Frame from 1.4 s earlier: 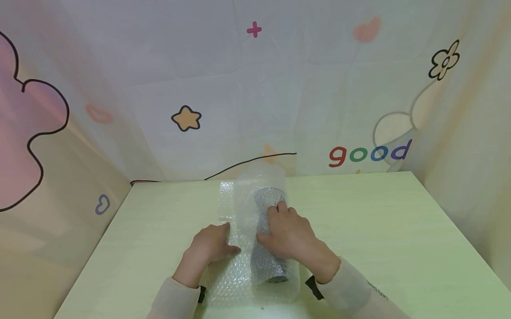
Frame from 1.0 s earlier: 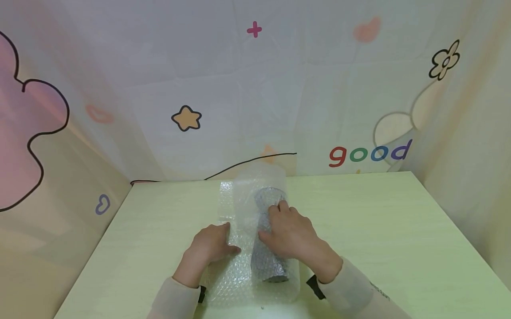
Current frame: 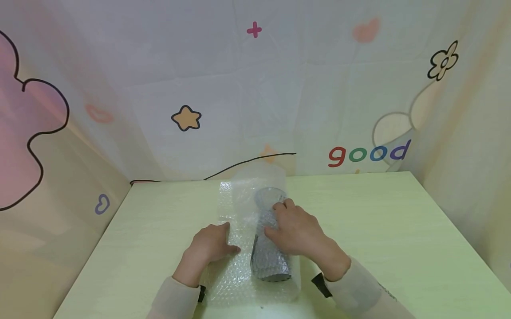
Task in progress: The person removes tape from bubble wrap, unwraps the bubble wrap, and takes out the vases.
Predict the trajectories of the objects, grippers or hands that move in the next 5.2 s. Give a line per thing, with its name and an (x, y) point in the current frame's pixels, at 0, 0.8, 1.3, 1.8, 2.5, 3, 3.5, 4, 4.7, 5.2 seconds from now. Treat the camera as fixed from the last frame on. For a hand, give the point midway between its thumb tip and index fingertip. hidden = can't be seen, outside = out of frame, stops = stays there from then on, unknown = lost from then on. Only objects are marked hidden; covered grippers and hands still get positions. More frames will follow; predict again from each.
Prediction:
clear bubble wrap sheet: (255, 236) (256, 234) (256, 234) (257, 234) (258, 233) (259, 233) (260, 232) (261, 232) stops
right hand: (273, 215) (277, 212) (279, 211) (282, 209) (286, 210) (289, 209) (293, 209) (297, 210) (301, 210) (302, 209)

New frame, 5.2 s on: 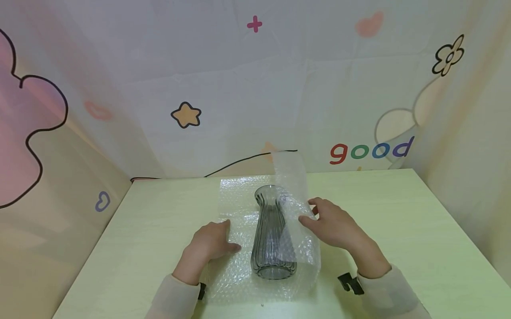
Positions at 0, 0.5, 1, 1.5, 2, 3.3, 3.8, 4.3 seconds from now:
clear bubble wrap sheet: (265, 230) (266, 230) (268, 230) (269, 230) (271, 230) (274, 229) stops
right hand: (303, 207) (305, 201) (300, 200) (300, 203) (301, 204) (308, 204) (313, 202) (315, 202)

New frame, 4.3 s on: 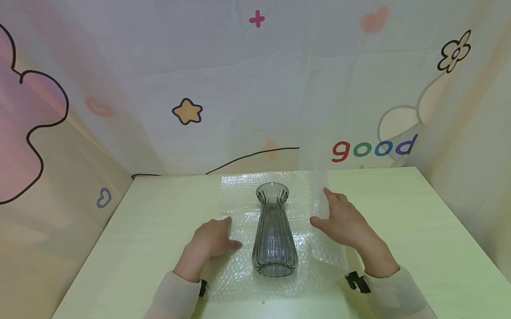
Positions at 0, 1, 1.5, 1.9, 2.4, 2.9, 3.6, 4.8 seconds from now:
right hand: (316, 200) (318, 201) (320, 201) (322, 201) (324, 201) (323, 201) (326, 203) (331, 205)

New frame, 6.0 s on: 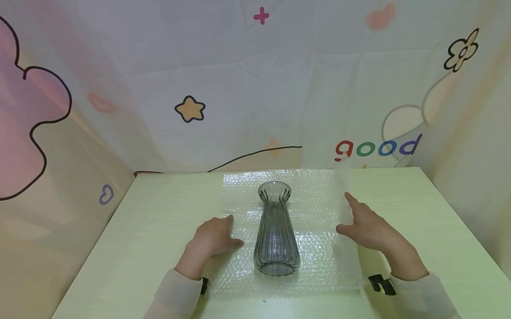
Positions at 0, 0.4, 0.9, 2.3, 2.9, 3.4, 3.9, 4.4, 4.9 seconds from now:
clear bubble wrap sheet: (287, 229) (288, 229) (289, 229) (291, 231) (294, 232) (296, 232) (297, 232) stops
right hand: (338, 207) (340, 208) (343, 210) (348, 214) (353, 215) (356, 217) (360, 220) (364, 220) (368, 219)

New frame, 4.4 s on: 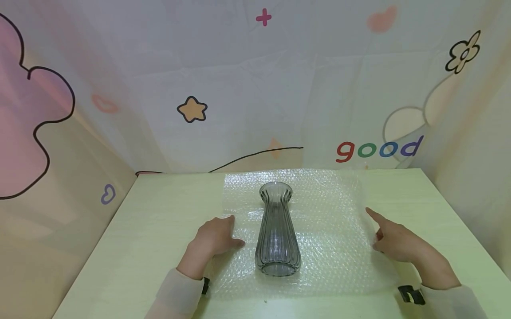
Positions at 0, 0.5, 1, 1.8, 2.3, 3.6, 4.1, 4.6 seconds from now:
right hand: (365, 221) (369, 220) (372, 219) (373, 226) stops

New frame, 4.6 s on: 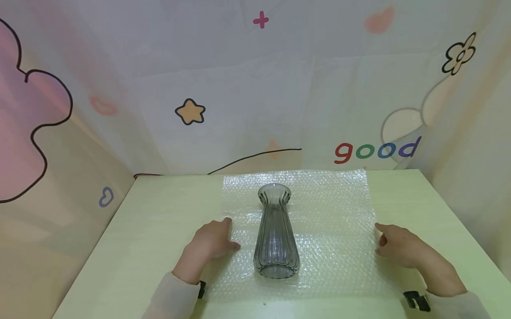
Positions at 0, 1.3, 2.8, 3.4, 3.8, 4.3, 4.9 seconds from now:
left hand: (239, 234) (244, 214) (254, 205) (256, 207) (259, 207) stops
right hand: (371, 230) (337, 218) (313, 215) (307, 217) (303, 217) (298, 217) (294, 218)

